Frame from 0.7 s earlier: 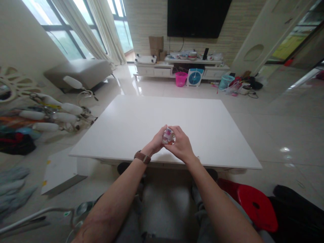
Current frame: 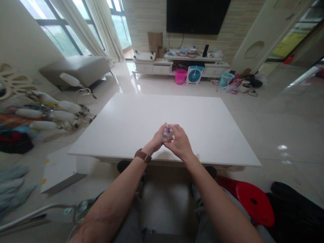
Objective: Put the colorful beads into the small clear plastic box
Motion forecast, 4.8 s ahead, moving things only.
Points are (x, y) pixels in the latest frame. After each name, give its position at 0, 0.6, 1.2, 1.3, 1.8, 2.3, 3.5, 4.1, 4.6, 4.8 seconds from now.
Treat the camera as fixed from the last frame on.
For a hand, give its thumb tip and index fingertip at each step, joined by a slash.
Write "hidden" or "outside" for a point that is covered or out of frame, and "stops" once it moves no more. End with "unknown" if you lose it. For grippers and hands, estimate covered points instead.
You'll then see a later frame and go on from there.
small clear plastic box of colorful beads: (169, 135) (169, 136) (169, 136) (168, 137) (167, 140) (166, 139) (167, 135) (167, 139) (173, 143) (175, 146)
clear plastic lid: (169, 134) (169, 134) (169, 135) (168, 136) (167, 139) (167, 137) (177, 146) (178, 145) hidden hidden
right hand: (166, 141)/(165, 126) (167, 141)/(165, 127) (167, 143)/(165, 129) (167, 144)/(165, 130) (167, 147)/(165, 132) (166, 147)/(165, 132) (175, 153)/(176, 140) (178, 151)/(177, 137) (174, 149)/(170, 135) (177, 152)/(173, 138)

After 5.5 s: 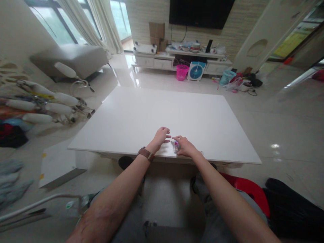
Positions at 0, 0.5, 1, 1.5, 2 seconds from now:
small clear plastic box of colorful beads: (176, 145) (179, 145) (196, 143) stops
right hand: (179, 153)/(172, 139) (181, 152)/(176, 141) (198, 149)/(193, 138) (199, 140)/(198, 139) (198, 142)/(195, 141)

